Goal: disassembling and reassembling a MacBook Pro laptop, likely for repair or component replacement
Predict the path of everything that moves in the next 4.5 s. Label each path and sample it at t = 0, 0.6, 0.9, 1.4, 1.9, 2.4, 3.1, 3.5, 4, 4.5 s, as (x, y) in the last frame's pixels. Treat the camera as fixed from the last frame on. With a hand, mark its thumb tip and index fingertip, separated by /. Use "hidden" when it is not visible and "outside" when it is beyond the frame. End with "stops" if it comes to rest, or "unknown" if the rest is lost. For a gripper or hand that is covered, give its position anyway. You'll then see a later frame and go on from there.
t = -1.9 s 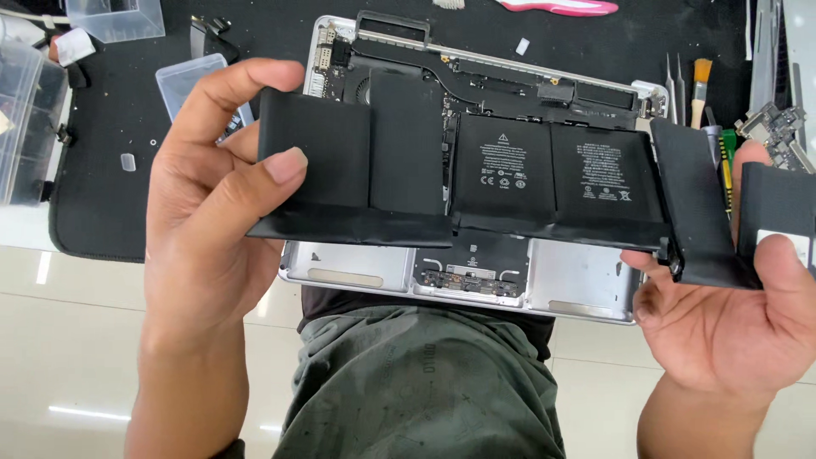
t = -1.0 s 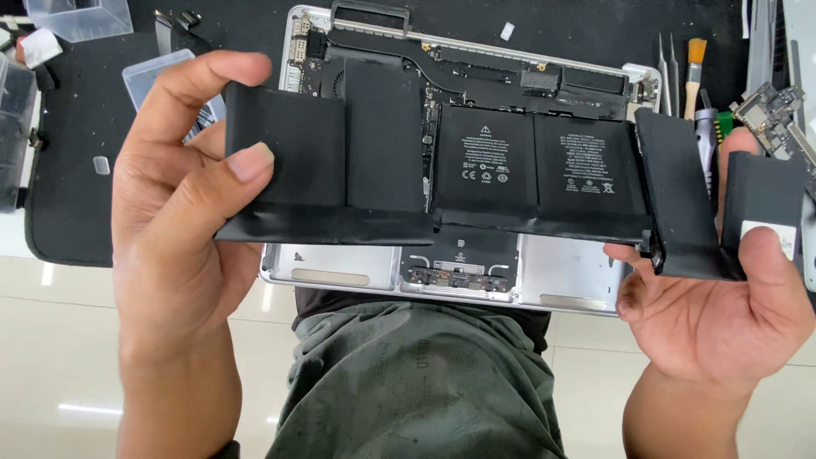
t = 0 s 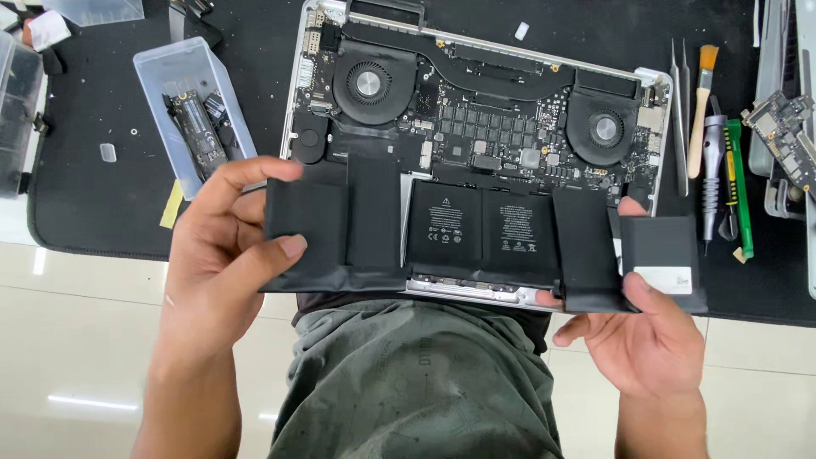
black multi-cell laptop battery: (481, 232) (470, 237) (471, 231) (468, 233) (472, 235) (475, 232) (477, 234) (485, 213) (510, 196) (527, 212)
left hand: (297, 239)/(293, 176) (305, 252)/(305, 205) (319, 234)/(308, 186) (358, 243)/(338, 195) (452, 289)/(463, 204) (458, 284)/(454, 210) (461, 290)/(472, 193) (494, 272)/(495, 184) (494, 253)/(516, 176) (569, 308)/(581, 257)
right hand: (636, 277)/(625, 208) (627, 304)/(617, 256) (631, 293)/(665, 232) (618, 287)/(668, 229) (583, 322)/(608, 252) (611, 322)/(644, 253) (616, 321)/(654, 271) (664, 299)/(735, 235) (631, 191)/(550, 181) (602, 176)/(474, 181)

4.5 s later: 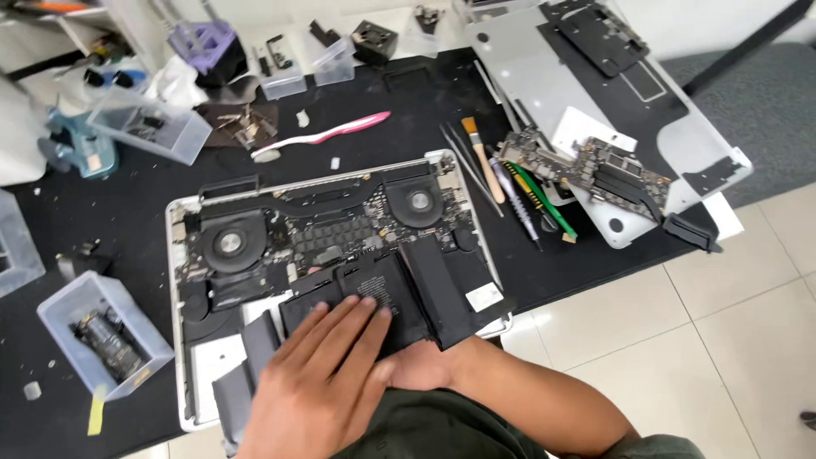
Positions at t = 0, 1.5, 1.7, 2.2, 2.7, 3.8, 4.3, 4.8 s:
black multi-cell laptop battery: (351, 300) (653, 86) (641, 91) (632, 103) (610, 114) stops
loose black trackpad module: (602, 40) (602, 40) (602, 40) (602, 40) (602, 40) (576, 27) (573, 22) outside
left hand: (385, 361)/(385, 318) (574, 25)/(560, 26) (563, 31)/(551, 31) (556, 47)/(544, 47) (547, 59)/(537, 58) (501, 110)/(512, 81) (285, 257)/(288, 228) (308, 245)/(311, 223)
right hand: (383, 255)/(299, 297) (727, 51)/(631, 98) (696, 67)/(629, 113) (706, 120)/(687, 120) (748, 146)/(720, 152) (589, 48)/(613, 11) (579, 48)/outside (540, 14)/outside

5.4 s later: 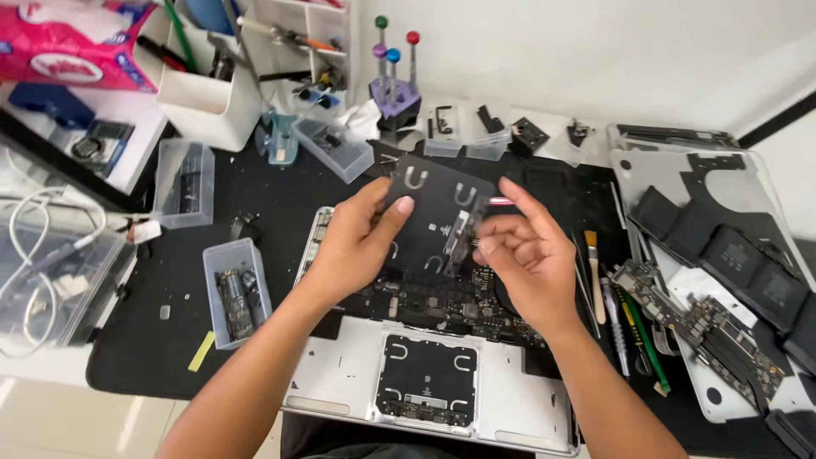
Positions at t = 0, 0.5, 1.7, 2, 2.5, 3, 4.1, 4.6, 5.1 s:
loose black trackpad module: (433, 219) (423, 279) (419, 298) (422, 297) (421, 298) (422, 297) (756, 193) (721, 197) (733, 207)
left hand: (419, 218)/(427, 215) (430, 239)/(430, 230) (434, 248)/(431, 252) (436, 247)/(433, 252) (435, 246)/(434, 251) (433, 244)/(434, 249) (433, 240)/(432, 242) (429, 226)/(430, 229) (391, 215)/(392, 216)
right hand: (480, 249)/(510, 184) (438, 304)/(439, 281) (431, 324)/(425, 305) (432, 324)/(425, 309) (431, 323)/(426, 309) (432, 322)/(427, 310) outside (737, 182)/(729, 189) (765, 212)/(779, 209)

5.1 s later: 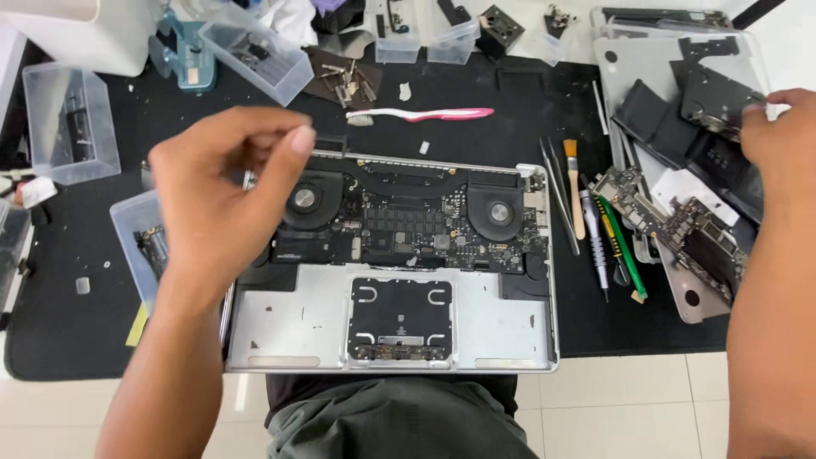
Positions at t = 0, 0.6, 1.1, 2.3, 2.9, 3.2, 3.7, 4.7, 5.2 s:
loose black trackpad module: (722, 99) (705, 111) stops
silver precision screwdriver: (594, 240) (596, 227) (654, 284) (520, 319) (486, 356) (460, 351) (462, 346) (466, 336) hidden
left hand: (305, 140)/(308, 141) (384, 377)/(366, 339) (388, 372)/(367, 333) (420, 363)/(408, 340) (419, 364)/(407, 341) (438, 359)/(432, 333) (453, 356)/(459, 331) (453, 351)/(446, 336) (446, 356)/(446, 337)
right hand: (752, 103)/(767, 98) (600, 271)/(598, 241) (654, 320)/(668, 287) (486, 331)/(541, 303) (473, 382)/(506, 357) (468, 371)/(496, 368) (478, 359)/(506, 352) (475, 346)/(464, 323) (469, 344)/(487, 345)

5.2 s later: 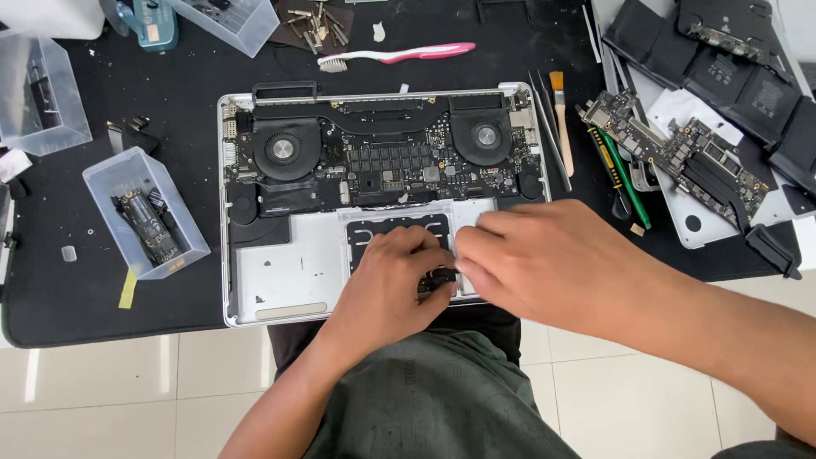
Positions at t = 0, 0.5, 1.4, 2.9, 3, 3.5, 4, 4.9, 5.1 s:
silver precision screwdriver: hidden hidden (466, 268) (496, 209) (493, 210) (434, 224) (443, 220) (462, 215) (467, 214)
left hand: (448, 285)/(447, 267) (448, 284)/(447, 264) (448, 285)/(454, 265) (350, 260)/(342, 254) (348, 260)/(340, 253) (317, 251)/(307, 253) (320, 254)/(312, 256) (422, 249)/(415, 243) (432, 251)/(417, 245)
right hand: (468, 263)/(486, 262) (446, 258)/(480, 245) (482, 278)/(501, 271) (512, 211)/(513, 208) (510, 213)/(511, 209) (461, 220)/(501, 224) (472, 215)/(476, 208) (458, 222)/(501, 215) (477, 227)/(489, 203)

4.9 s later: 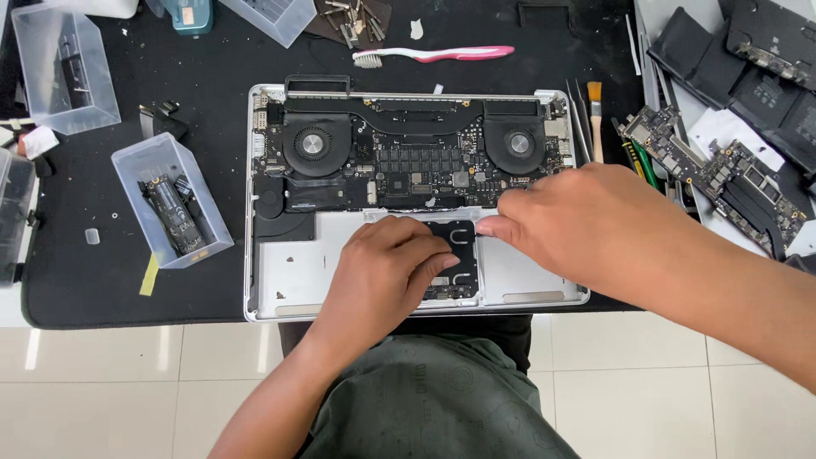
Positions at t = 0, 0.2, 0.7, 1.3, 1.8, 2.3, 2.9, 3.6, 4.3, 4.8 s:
silver precision screwdriver: (501, 225) (505, 225) (503, 229) (521, 224) (519, 226) (558, 202) (634, 231) (617, 225) stops
left hand: (453, 255)/(445, 248) (462, 258)/(446, 251) (457, 243)/(449, 237) (454, 244)/(459, 238) (457, 238)/(462, 236) (434, 248)/(422, 248) (171, 167)/(159, 155) (394, 277)/(381, 256) (395, 289)/(406, 280) (405, 293)/(405, 293)
right hand: (490, 230)/(534, 225) (509, 237)/(523, 212) (535, 240)/(508, 230) (542, 234)/(522, 226) (539, 235)/(521, 228) (593, 178)/(574, 184) (642, 245)/(648, 223) (512, 251)/(515, 225) (451, 295)/(445, 278) (467, 290)/(440, 287)

